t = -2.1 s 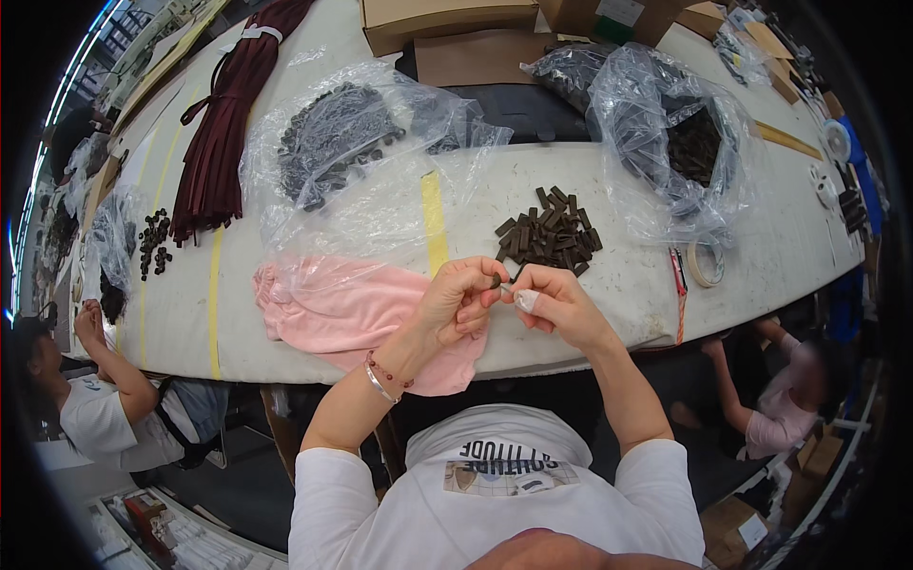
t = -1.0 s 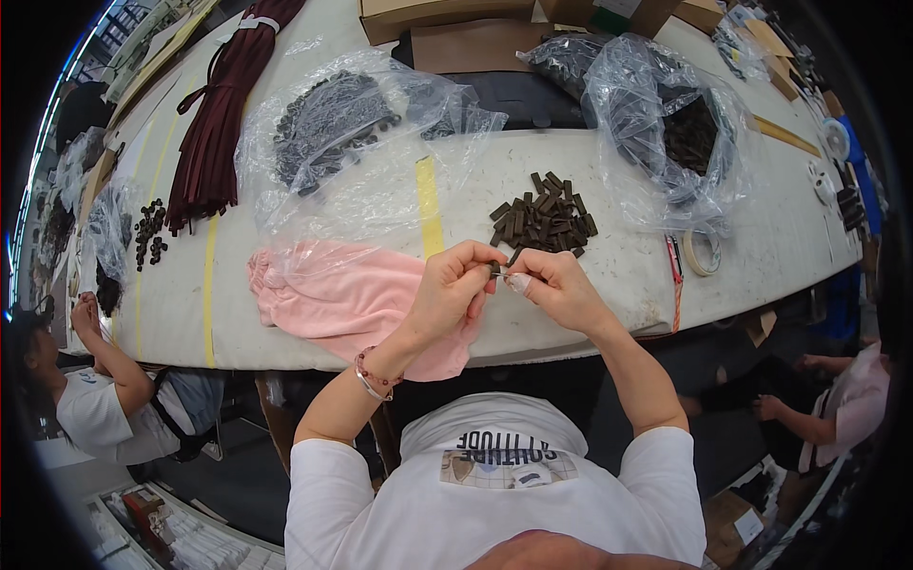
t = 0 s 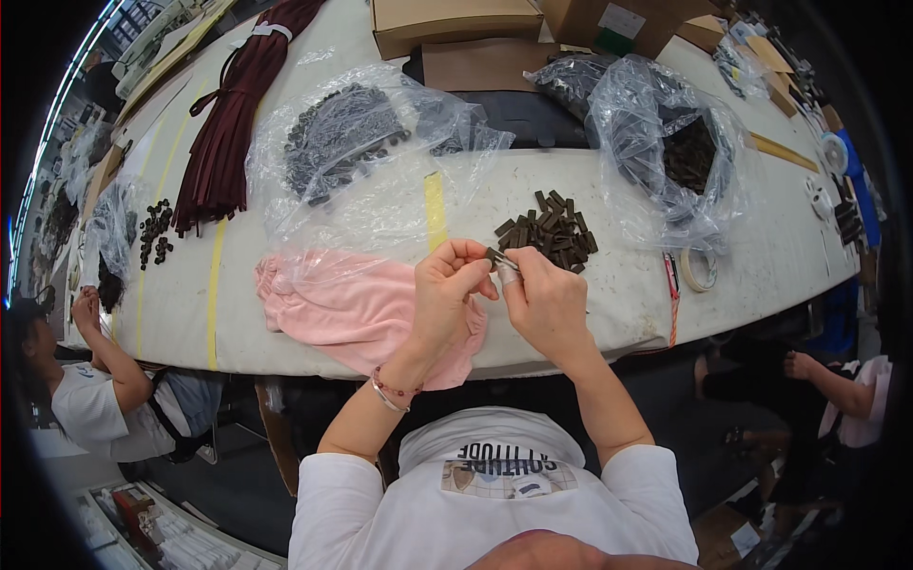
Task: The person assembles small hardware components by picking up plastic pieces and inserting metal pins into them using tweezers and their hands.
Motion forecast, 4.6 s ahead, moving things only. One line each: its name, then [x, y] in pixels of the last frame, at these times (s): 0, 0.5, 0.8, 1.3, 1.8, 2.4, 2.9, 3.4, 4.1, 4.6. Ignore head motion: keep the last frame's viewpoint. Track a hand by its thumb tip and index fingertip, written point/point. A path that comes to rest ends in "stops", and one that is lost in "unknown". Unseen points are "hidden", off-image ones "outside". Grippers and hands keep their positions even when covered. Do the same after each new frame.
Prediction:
metal tweezers: [508, 262] [528, 266] [527, 270] [524, 286] [536, 274] [492, 249] [498, 264] [507, 253] [494, 251] [533, 253]
small dark brown piece: [491, 255] [501, 263] [507, 269] [432, 226] [363, 190] stops
small dark brown piece: hidden hidden hidden hidden [512, 274] [483, 253] [489, 266] [494, 261] [478, 269] [505, 279]
left hand: [481, 261]/[480, 249] [488, 266]/[494, 260] [500, 279]/[501, 264] [427, 230]/[419, 214] [503, 266]/[506, 266] [481, 252]/[477, 262] [482, 254]/[481, 263] [491, 261]/[488, 264] [466, 269]/[465, 271] [495, 276]/[495, 276]
right hand: [515, 271]/[519, 260] [519, 275]/[514, 272] [518, 276]/[519, 281] [532, 295]/[530, 281] [522, 280]/[519, 279] [502, 260]/[506, 255] [500, 278]/[507, 272] [507, 269]/[512, 262] [491, 282]/[481, 270] [518, 279]/[520, 272]

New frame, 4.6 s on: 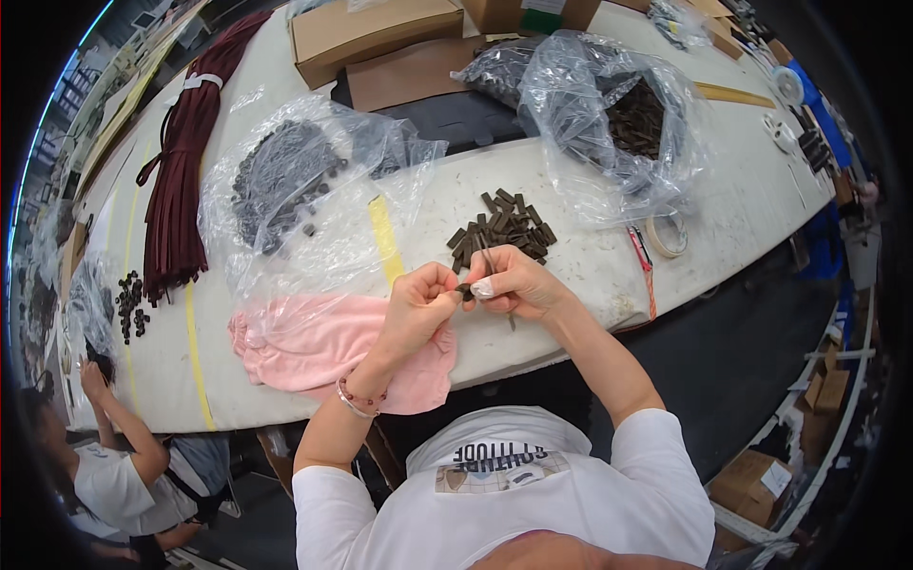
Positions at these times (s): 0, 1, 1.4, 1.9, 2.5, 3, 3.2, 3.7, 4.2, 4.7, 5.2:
metal tweezers: [488, 261] [482, 252] [482, 267] [464, 274] [465, 286] [459, 266] [456, 251] [483, 291] [482, 290] [481, 297] [465, 323]
small dark brown piece: [465, 292] [464, 277] [460, 271] [449, 272] [452, 283] [440, 264] [438, 246] [438, 285] [454, 297] [443, 302] [450, 327]
left hand: [455, 291]/[455, 291] [457, 285]/[451, 283] [452, 276]/[459, 264] [440, 277]/[452, 268] [443, 282]/[455, 276] [431, 271]/[440, 257] [438, 274]/[446, 260] [427, 289]/[434, 275] [451, 312]/[452, 298] [435, 305]/[441, 303] [443, 326]/[448, 327]
right hand: [478, 289]/[479, 282] [472, 279]/[471, 276] [473, 275]/[475, 267] [474, 284]/[470, 288] [472, 286]/[473, 293] [460, 271]/[465, 272] [455, 255]/[459, 254] [473, 292]/[470, 278] [473, 300]/[472, 300] [468, 311]/[462, 301] [467, 329]/[446, 316]

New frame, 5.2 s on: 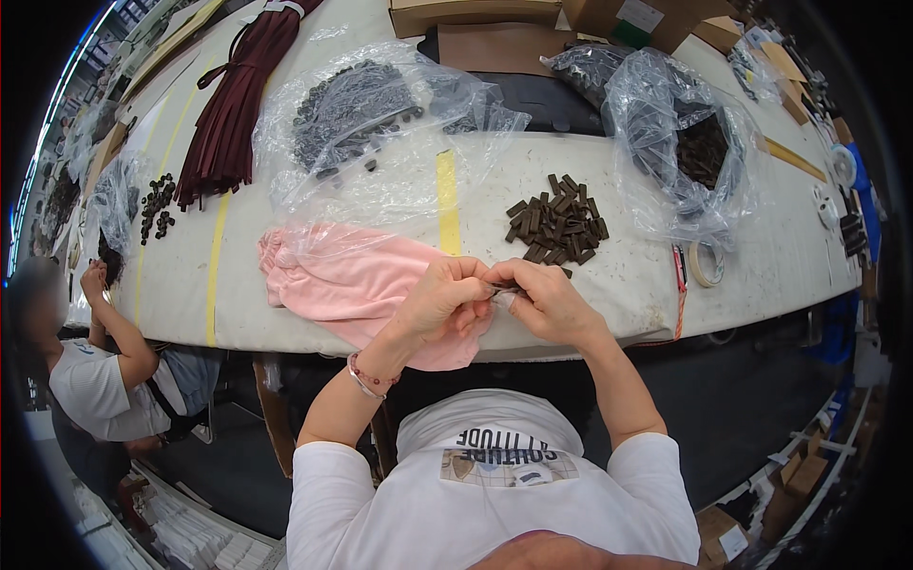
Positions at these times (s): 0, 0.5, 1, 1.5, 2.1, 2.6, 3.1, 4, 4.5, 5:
metal tweezers: [509, 289] [553, 236] [549, 225] [542, 255] [529, 267] [525, 252] [534, 248] [527, 270] [525, 263] [538, 274]
small dark brown piece: [494, 291] [395, 170] hidden hidden hidden hidden hidden hidden hidden hidden
small dark brown piece: hidden hidden hidden [508, 263] [499, 258] [500, 269] [508, 265] [505, 265] [509, 274] [509, 290]
left hand: [486, 289]/[491, 290] [422, 203]/[421, 191] [497, 244]/[499, 229] [499, 255]/[505, 254] [488, 252]/[487, 258] [490, 254]/[493, 252] [502, 253]/[500, 256] [504, 269]/[499, 277] [507, 281]/[505, 284] [502, 295]/[496, 297]
right hand: [509, 297]/[494, 278] [542, 243]/[545, 227] [542, 230]/[545, 224] [525, 269]/[519, 265] [512, 272]/[514, 259] [511, 270]/[509, 263] [520, 265]/[513, 259] [518, 274]/[518, 263] [521, 276]/[503, 255] [526, 292]/[519, 284]

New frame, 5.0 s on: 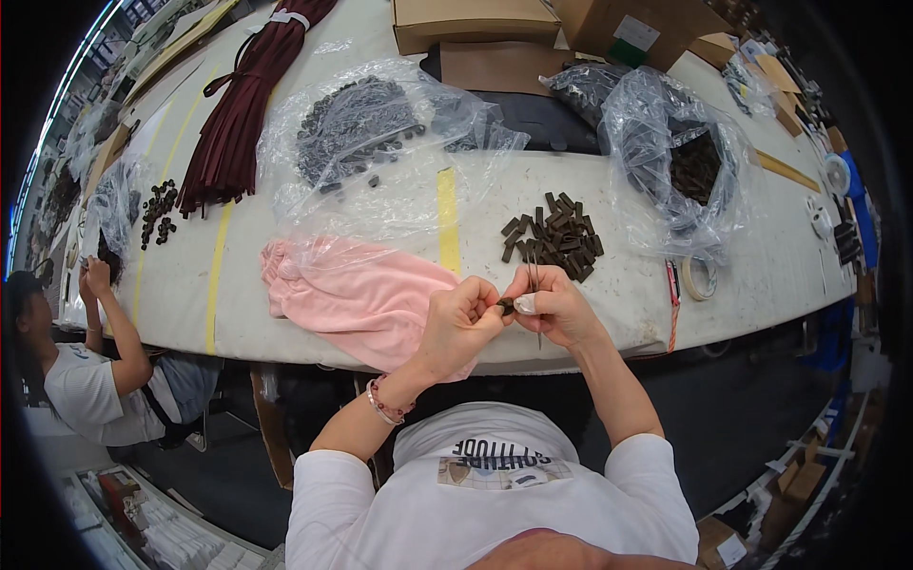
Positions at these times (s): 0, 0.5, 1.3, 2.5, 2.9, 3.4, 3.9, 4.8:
metal tweezers: [535, 289] [527, 279] [501, 288] [500, 291] [493, 279] [489, 277] [499, 277] [514, 226]
small dark brown piece: [506, 305] [500, 286] [477, 280] [482, 285] [481, 275] [469, 266] [478, 270] hidden
left hand: [500, 310]/[494, 312] [493, 291]/[491, 288] [467, 280]/[480, 274] [476, 283]/[489, 280] [475, 288]/[474, 275] [466, 277]/[464, 261] [472, 276]/[477, 268] [430, 224]/[439, 211]
right hand: [524, 307]/[517, 299] [506, 285]/[512, 285] [510, 289]/[503, 298] [508, 296]/[506, 291] [502, 287]/[503, 284] [499, 290]/[504, 280] [494, 282]/[495, 282] [529, 232]/[520, 219]

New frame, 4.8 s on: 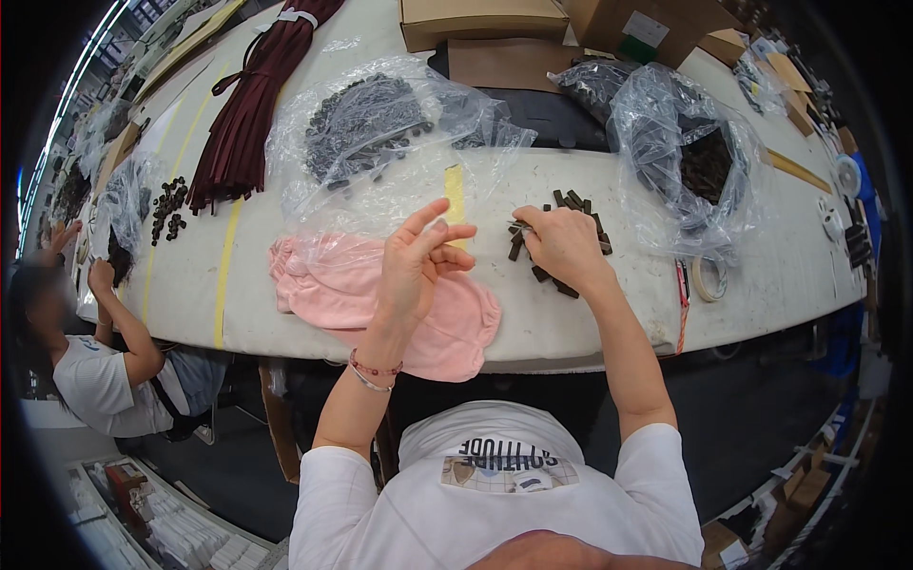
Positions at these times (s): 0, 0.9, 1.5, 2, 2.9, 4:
metal tweezers: [521, 224] [523, 246] [547, 241] [535, 268] [524, 267] [518, 278]
small dark brown piece: hidden hidden [521, 243] [504, 275] [504, 266] [507, 292]
left hand: [435, 222]/[444, 208] [478, 257]/[490, 253] [492, 257]/[506, 255] [493, 264]/[497, 258] [500, 280]/[495, 281] [501, 299]/[500, 301]
right hand: [536, 229]/[527, 217] [534, 248]/[528, 236] [533, 253]/[523, 241] [526, 283]/[512, 269] [517, 277]/[516, 267] [519, 298]/[507, 281]

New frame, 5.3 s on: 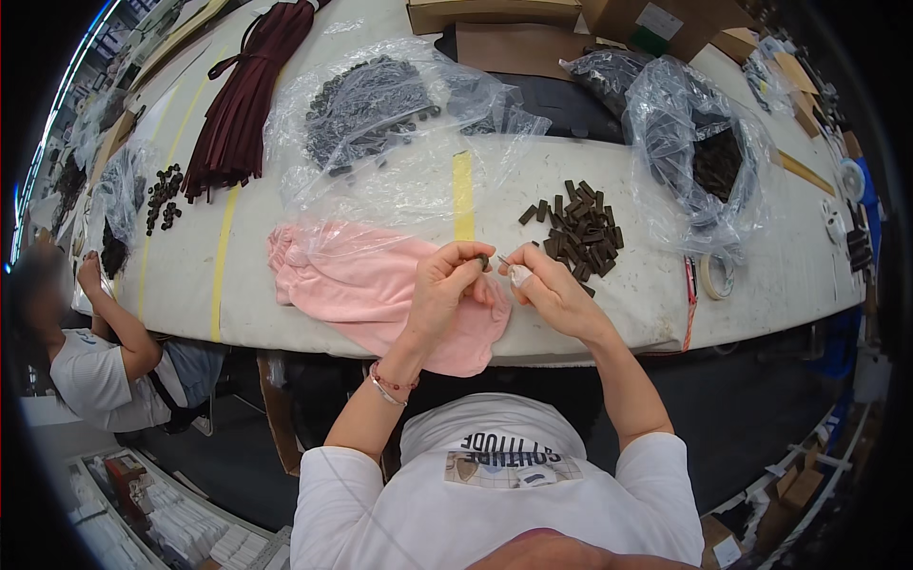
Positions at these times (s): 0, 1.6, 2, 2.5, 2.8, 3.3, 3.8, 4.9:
metal tweezers: [511, 266] [487, 264] [499, 239] [514, 252] [517, 251] [494, 275] [527, 212] [530, 252]
small dark brown piece: [484, 262] [477, 259] [485, 238] [487, 254] [497, 258] [489, 264] hidden [399, 202]
small dark brown piece: [528, 215] [528, 215] [528, 215] [528, 215] [528, 215] [528, 215] hidden [507, 274]
left hand: [478, 264]/[490, 254] [471, 263]/[468, 249] [485, 265]/[479, 248] [473, 256]/[481, 246] [491, 268]/[493, 258] [486, 265]/[484, 258] [431, 211]/[418, 184] [498, 259]/[501, 259]
right hand: [517, 274]/[508, 271] [501, 276]/[498, 268] [509, 248]/[510, 246] [504, 265]/[497, 261] [509, 260]/[511, 265] [501, 275]/[508, 273] [543, 215]/[542, 209] [520, 272]/[512, 268]

